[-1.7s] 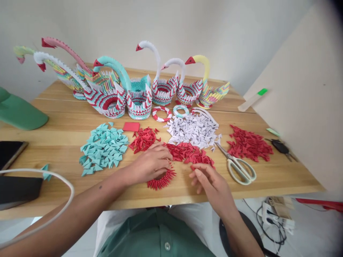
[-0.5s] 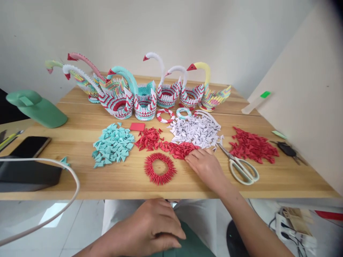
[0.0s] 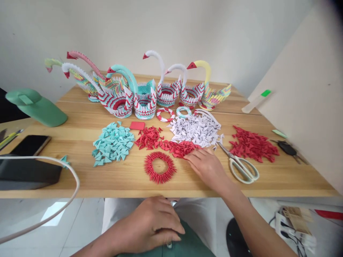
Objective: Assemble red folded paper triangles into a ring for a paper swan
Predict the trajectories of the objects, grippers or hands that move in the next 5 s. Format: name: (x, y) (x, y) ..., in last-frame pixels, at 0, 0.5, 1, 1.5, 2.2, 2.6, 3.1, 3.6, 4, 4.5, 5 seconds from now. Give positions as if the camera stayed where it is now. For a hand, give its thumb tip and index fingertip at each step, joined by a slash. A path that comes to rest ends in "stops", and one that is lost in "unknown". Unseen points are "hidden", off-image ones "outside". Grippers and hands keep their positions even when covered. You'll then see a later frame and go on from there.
red folded paper triangle: hidden (187, 176) (184, 172) (184, 169) (186, 169) (185, 167) (182, 168) (180, 164) stops
left hand: (183, 238)/(187, 240) (185, 175)/(188, 175) (183, 170)/(176, 176) (178, 168)/(177, 173) (177, 160)/(176, 163) (171, 161)/(170, 161) (172, 162)/(170, 163) (169, 159)/(169, 162) stops
right hand: (190, 161)/(185, 161) (189, 178)/(183, 169) (188, 176)/(182, 170) (187, 171)/(184, 174) (187, 167)/(188, 171) (188, 165)/(187, 169) (183, 166)/(184, 170) (178, 162)/(184, 166) stops

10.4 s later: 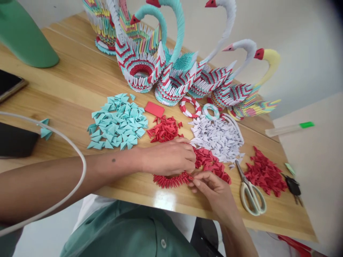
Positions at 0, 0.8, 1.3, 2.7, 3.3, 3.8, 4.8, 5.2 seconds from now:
red folded paper triangle: (191, 178) (191, 176) (192, 178) (192, 181) (189, 180) (188, 180) (184, 185) hidden
left hand: (189, 169)/(184, 173) (192, 172)/(196, 176) (183, 185)/(189, 183) (184, 184)/(189, 184) (181, 183)/(189, 182) (181, 182)/(187, 182) (182, 184)/(187, 184) (181, 182)/(188, 181)
right hand: (194, 179)/(194, 180) (201, 181)/(196, 179) (199, 183)/(191, 179) (198, 183)/(192, 181) (196, 181)/(189, 181) (193, 181)/(188, 182) (189, 189)/(184, 189) (196, 190)/(193, 187)

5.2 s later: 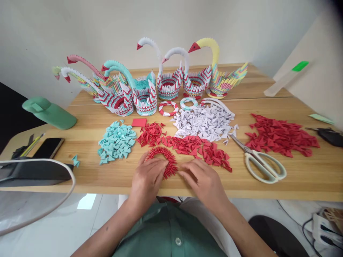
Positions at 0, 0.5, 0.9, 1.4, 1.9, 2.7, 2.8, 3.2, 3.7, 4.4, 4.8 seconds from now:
red folded paper triangle: hidden hidden hidden (196, 157) (188, 172) (186, 201) (188, 202) (188, 199) (183, 197) (177, 191) (177, 199)
left hand: (164, 167)/(170, 164) (147, 165)/(152, 156) (146, 161)/(153, 153) (147, 162)/(154, 153) (140, 165)/(148, 160) (181, 195)/(183, 202) (183, 197)/(186, 202) (186, 200)/(189, 200) (180, 196)/(183, 201) (174, 191)/(176, 198) (171, 198)/(171, 211)
right hand: (181, 171)/(179, 169) (178, 170)/(173, 159) (175, 176)/(166, 167) (197, 157)/(200, 159) (189, 171)/(191, 174) (196, 203)/(194, 198) (196, 205)/(194, 201) (194, 197)/(194, 202) (189, 197)/(186, 201) (183, 192)/(176, 189) (179, 198)/(176, 201)

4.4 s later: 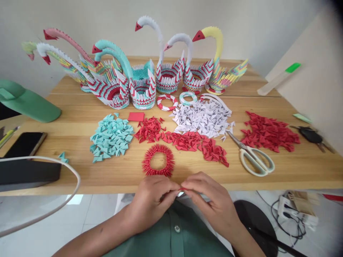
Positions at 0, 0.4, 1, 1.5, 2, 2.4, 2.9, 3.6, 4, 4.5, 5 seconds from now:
red folded paper triangle: (182, 189) (181, 197) (182, 196) (181, 196) (179, 203) (179, 198) (178, 174) stops
left hand: (178, 189)/(180, 196) (175, 196)/(175, 208) (179, 199)/(183, 200) (174, 194)/(177, 202) (172, 201)/(173, 210) (171, 196)/(171, 201) (170, 170)/(171, 171) (170, 168)/(171, 172) (169, 168)/(168, 175) (167, 168)/(166, 176) (166, 168)/(166, 177)
right hand: (187, 189)/(181, 187) (184, 196)/(181, 199) (186, 195)/(185, 200) (186, 194)/(185, 199) (181, 202)/(179, 204) (183, 194)/(183, 200) (183, 175)/(181, 177) (181, 174)/(179, 177) stops

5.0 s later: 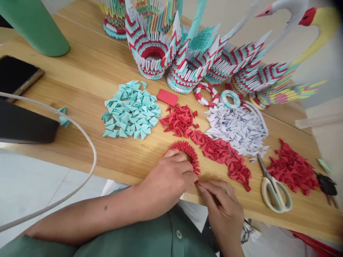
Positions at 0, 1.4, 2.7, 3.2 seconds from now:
spiky red paper ring: (181, 162) (187, 162) (196, 170) (192, 168)
left hand: (196, 177)/(190, 185) (200, 179)/(197, 184) (196, 179)/(206, 183) (190, 181)/(205, 180)
right hand: (201, 186)/(199, 185) (203, 185)/(200, 185) (214, 193)/(211, 193) (200, 188)/(208, 171)

